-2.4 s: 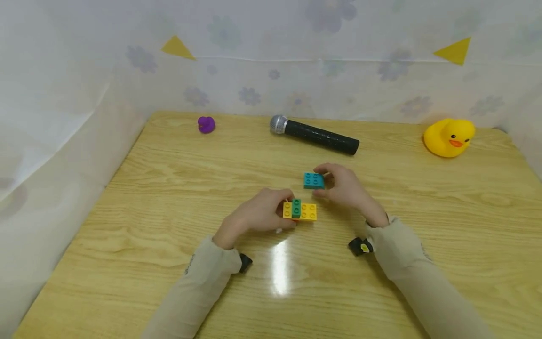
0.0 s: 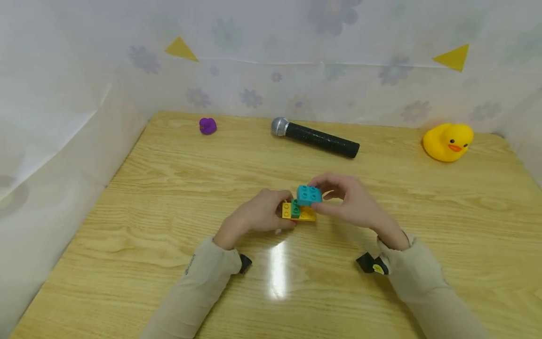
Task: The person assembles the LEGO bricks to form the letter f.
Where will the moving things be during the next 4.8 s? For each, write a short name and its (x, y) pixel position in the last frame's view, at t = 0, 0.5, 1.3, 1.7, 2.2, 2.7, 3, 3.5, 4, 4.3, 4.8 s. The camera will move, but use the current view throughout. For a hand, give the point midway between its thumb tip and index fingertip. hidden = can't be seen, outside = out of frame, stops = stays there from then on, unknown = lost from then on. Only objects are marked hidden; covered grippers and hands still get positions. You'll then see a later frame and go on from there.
teal curved LEGO brick: (309, 195) (305, 201) (304, 204) (304, 205) (310, 199) (309, 199) (309, 198) (310, 196) (302, 187) (305, 182) (306, 183)
yellow, green and red LEGO assembly: (298, 213) (298, 213) (298, 213) (298, 213) (299, 208) (301, 211) (299, 210) (298, 207) (301, 204) (302, 201) (301, 199)
left hand: (297, 217) (298, 216) (297, 218) (297, 219) (306, 204) (306, 204) (303, 202) (296, 204) (294, 204) (295, 197) (294, 197)
right hand: (313, 197) (307, 203) (306, 206) (306, 207) (311, 200) (309, 202) (310, 201) (311, 198) (317, 196) (318, 194) (317, 201)

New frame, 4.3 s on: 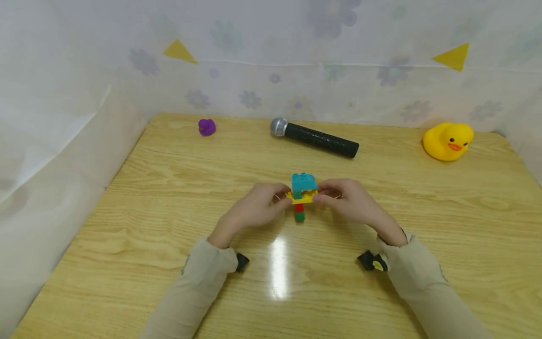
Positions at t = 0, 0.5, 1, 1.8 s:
right hand: (317, 194) (316, 201) (318, 205) (320, 205)

